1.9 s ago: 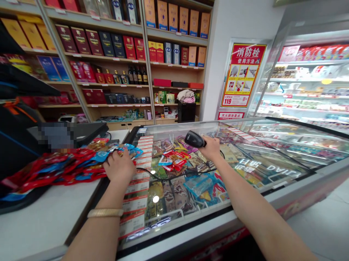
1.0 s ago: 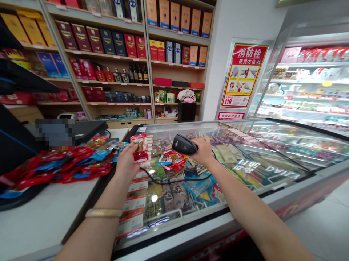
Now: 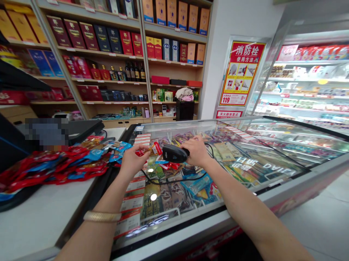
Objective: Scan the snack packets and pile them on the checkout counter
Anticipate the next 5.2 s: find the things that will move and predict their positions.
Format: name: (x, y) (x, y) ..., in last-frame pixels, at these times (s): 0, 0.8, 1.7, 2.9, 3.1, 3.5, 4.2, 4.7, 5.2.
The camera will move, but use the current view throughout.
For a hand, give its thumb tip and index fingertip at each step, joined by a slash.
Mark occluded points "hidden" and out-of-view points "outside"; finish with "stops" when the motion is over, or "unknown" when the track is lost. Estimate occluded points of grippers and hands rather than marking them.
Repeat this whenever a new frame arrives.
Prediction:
black barcode scanner: (175, 154) (197, 136) (195, 136) (176, 154) (176, 154) (181, 146) (195, 137) stops
red snack packet: (149, 151) (177, 154) (175, 159) hidden hidden hidden hidden hidden hidden
blue snack packet: hidden (123, 149) (132, 135) (148, 147) (148, 147) (157, 150) (191, 165) stops
blue snack packet: hidden hidden hidden hidden hidden hidden hidden (116, 147) (137, 146)
left hand: (150, 153)/(148, 151) (168, 156)/(175, 150) (136, 143)/(125, 129) (146, 149)/(146, 137) (147, 149)/(146, 137) (154, 149)/(150, 138) (150, 151)/(150, 143) (123, 156)/(124, 155) unknown
right hand: (183, 157)/(178, 151) (199, 142)/(200, 140) (197, 143)/(197, 140) (182, 157)/(179, 151) (182, 157)/(179, 152) (186, 151)/(184, 145) (199, 144)/(199, 141) (197, 145)/(197, 141) (195, 143)/(195, 139)

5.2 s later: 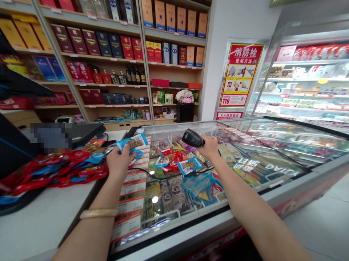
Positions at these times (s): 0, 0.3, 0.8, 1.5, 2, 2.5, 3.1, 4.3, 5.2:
black barcode scanner: (193, 138) (185, 143) (181, 146) (193, 137) (193, 136) (192, 137) (184, 142) (191, 138) (189, 140)
blue snack packet: (136, 148) (151, 147) (153, 147) (162, 156) (172, 157) (172, 157) (172, 157) (172, 157) hidden
blue snack packet: (136, 155) (136, 155) (136, 155) (136, 155) (136, 155) (127, 150) (145, 144) (172, 151) (181, 166)
right hand: (195, 145)/(195, 141) (188, 150)/(187, 144) (183, 154)/(183, 149) (193, 144)/(195, 143) (195, 144)/(196, 143) (194, 144)/(195, 143) (186, 150)/(187, 146) (192, 144)/(193, 142) (190, 146)/(192, 144)

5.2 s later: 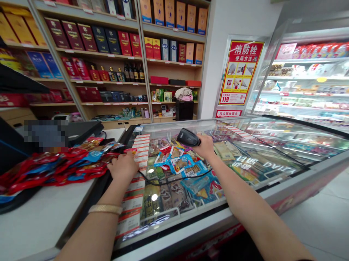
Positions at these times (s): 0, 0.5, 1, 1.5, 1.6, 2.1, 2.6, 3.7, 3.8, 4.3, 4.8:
black barcode scanner: (188, 138) (188, 138) (183, 144) (176, 152) (175, 153) (173, 155) (178, 148) (184, 140) (184, 140) (173, 155) (175, 152)
red snack packet: (129, 152) (136, 146) (148, 145) (142, 152) (143, 153) (144, 151) (150, 168) stops
left hand: (134, 162)/(131, 155) (134, 154)/(134, 146) (144, 147)/(140, 143) (138, 144)/(134, 143) (137, 144)/(134, 143) (132, 146)/(130, 142) (143, 157)/(141, 149) unknown
right hand: (189, 144)/(191, 142) (189, 144)/(190, 141) (186, 150)/(185, 144) (181, 157)/(178, 150) (180, 159)/(177, 152) (178, 161)/(175, 154) (182, 154)/(180, 149) (187, 148)/(186, 143) (187, 148)/(186, 144) (177, 161)/(176, 153) (180, 157)/(177, 150)

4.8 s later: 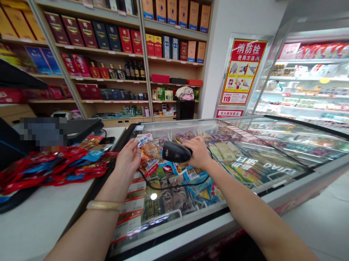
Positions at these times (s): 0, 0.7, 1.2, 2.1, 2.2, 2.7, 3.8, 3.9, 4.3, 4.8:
black barcode scanner: (177, 152) (185, 142) (185, 143) (185, 142) (184, 142) (180, 148) (183, 143) stops
white and orange snack packet: (148, 147) (155, 165) (155, 165) (155, 165) (155, 165) (155, 165) (155, 165) (155, 165) (155, 165) hidden
red snack packet: hidden hidden (94, 143) (136, 135) (148, 140) (148, 144) (158, 157) stops
blue snack packet: hidden hidden hidden (113, 161) (113, 161) (113, 161) hidden hidden (132, 138) (146, 141)
left hand: (139, 143)/(135, 140) (107, 140)/(100, 134) (100, 147)/(91, 150) (137, 139)/(136, 136) (148, 145)/(144, 141) (155, 150)/(151, 146) (131, 151)/(129, 146) (126, 155)/(124, 152) (132, 144)/(129, 133) (144, 145)/(141, 132)
right hand: (182, 158)/(179, 150) (188, 149)/(187, 143) (188, 149)/(187, 143) (188, 149)/(187, 143) (188, 149)/(186, 143) (183, 154)/(182, 150) (186, 150)/(186, 146) (186, 150)/(186, 145) (186, 149)/(186, 144) (183, 151)/(184, 143)

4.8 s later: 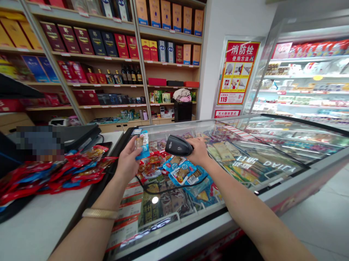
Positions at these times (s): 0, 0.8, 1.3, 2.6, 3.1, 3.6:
blue snack packet: (142, 146) (144, 148) (153, 151) (157, 160) stops
red snack packet: hidden (98, 153) (98, 153) hidden (130, 144) (145, 147)
left hand: (141, 149)/(138, 136) (145, 153)/(145, 144) (152, 148)/(152, 144) unknown

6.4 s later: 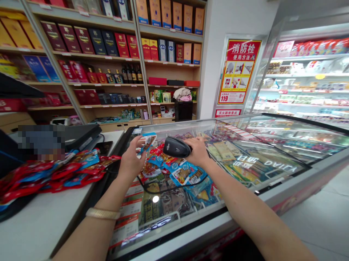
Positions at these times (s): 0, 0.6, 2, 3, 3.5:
black barcode scanner: (177, 147) (181, 142) (183, 141) (180, 144) (177, 148)
blue snack packet: (147, 142) (153, 141) (161, 157) stops
left hand: (145, 151)/(142, 137) (148, 152)/(149, 144) (119, 153)/(119, 159) (139, 148)/(139, 147) (145, 146)/(139, 156)
right hand: (180, 154)/(179, 147) (183, 150)/(182, 144) (185, 149)/(186, 144) (182, 152)/(182, 146) (176, 159)/(175, 152)

